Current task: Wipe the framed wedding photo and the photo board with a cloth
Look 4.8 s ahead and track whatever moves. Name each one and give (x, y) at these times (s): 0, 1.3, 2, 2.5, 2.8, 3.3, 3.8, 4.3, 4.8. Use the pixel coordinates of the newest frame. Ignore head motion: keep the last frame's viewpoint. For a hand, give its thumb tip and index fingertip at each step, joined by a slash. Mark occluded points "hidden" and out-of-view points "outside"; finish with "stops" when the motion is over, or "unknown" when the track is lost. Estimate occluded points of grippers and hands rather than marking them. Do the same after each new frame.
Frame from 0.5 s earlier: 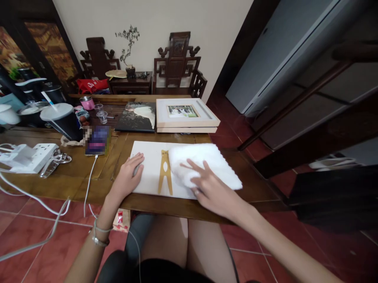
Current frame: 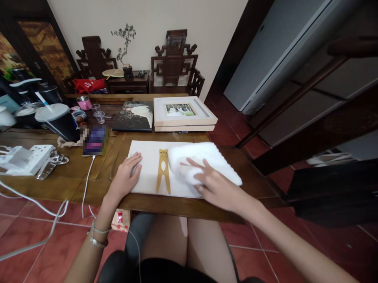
white cloth: (202, 165) (197, 145) (206, 188) (189, 153) (188, 192) (179, 146) (178, 192) (169, 146) (174, 187)
right hand: (200, 181)/(195, 188) (188, 154)/(187, 159) (198, 213)/(196, 225) (174, 167)/(168, 166) (178, 226)/(176, 231) (165, 159)/(160, 156) (159, 234)/(156, 221) (152, 162)/(149, 157) (154, 220)/(151, 210)

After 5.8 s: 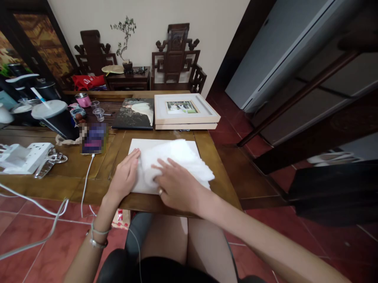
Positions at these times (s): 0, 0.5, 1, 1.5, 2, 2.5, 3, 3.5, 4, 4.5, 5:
white cloth: (175, 164) (148, 138) (173, 145) (203, 152) (205, 160) (201, 163) (203, 174) (194, 157) (179, 190) (169, 143) (171, 187)
left hand: (137, 160)/(143, 153) (141, 163)/(145, 163) (141, 164)/(142, 154) stops
right hand: (160, 187)/(154, 183) (137, 149)/(135, 149) unknown

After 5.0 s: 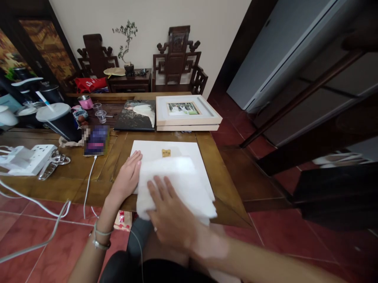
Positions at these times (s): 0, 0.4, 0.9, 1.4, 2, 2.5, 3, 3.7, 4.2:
white cloth: (174, 189) (172, 156) (162, 183) (164, 146) (190, 143) (208, 170) (198, 142) (208, 168) (208, 157)
left hand: (141, 162)/(145, 155) (141, 162)/(145, 154) (128, 156)/(137, 145) (145, 164)/(150, 160) (144, 165)/(147, 159) stops
right hand: (149, 217)/(148, 210) (153, 173)/(150, 167) (151, 224)/(146, 214) (148, 156)/(145, 157) (175, 150)/(174, 152) (204, 190)/(200, 200) (189, 155)/(188, 160) (204, 184)/(199, 191) (198, 177)/(196, 182)

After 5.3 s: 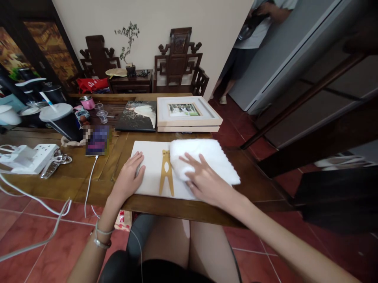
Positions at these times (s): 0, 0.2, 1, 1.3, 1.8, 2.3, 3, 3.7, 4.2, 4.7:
white cloth: (202, 162) (214, 199) (192, 147) (199, 185) (192, 152) (179, 144) (178, 145) (179, 175) (178, 165) (178, 172)
right hand: (189, 184)/(187, 188) (205, 236)/(202, 241) (177, 157)/(174, 160) (188, 217)/(182, 217) (177, 160)/(172, 165) (163, 149)/(162, 152) (163, 153)/(159, 153) (167, 196)/(159, 195) (162, 193)/(157, 187) (162, 193)/(155, 188)

